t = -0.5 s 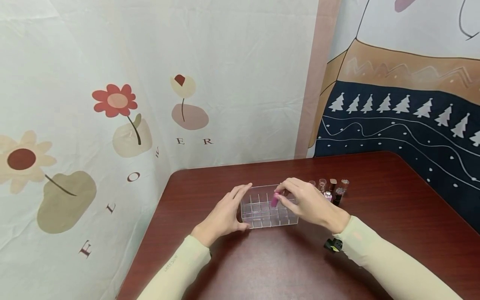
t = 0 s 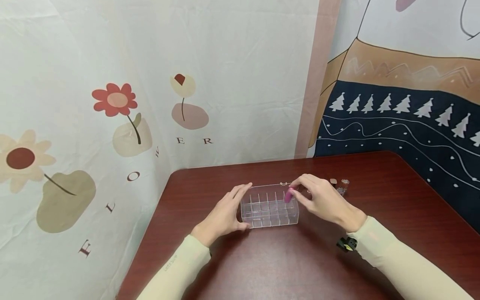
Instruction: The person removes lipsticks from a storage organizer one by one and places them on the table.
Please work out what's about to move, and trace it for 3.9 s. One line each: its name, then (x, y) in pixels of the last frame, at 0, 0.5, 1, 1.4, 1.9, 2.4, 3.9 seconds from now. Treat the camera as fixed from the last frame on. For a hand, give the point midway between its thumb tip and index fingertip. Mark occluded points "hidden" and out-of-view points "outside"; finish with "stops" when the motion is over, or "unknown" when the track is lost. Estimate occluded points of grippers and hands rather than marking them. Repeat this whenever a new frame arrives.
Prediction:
magenta lipstick: (289, 195) (298, 192) (313, 188) (327, 184) (341, 183) (351, 184) (346, 197)
right hand: (285, 193) (295, 189) (310, 185) (325, 181) (341, 179) (350, 179) (342, 193)

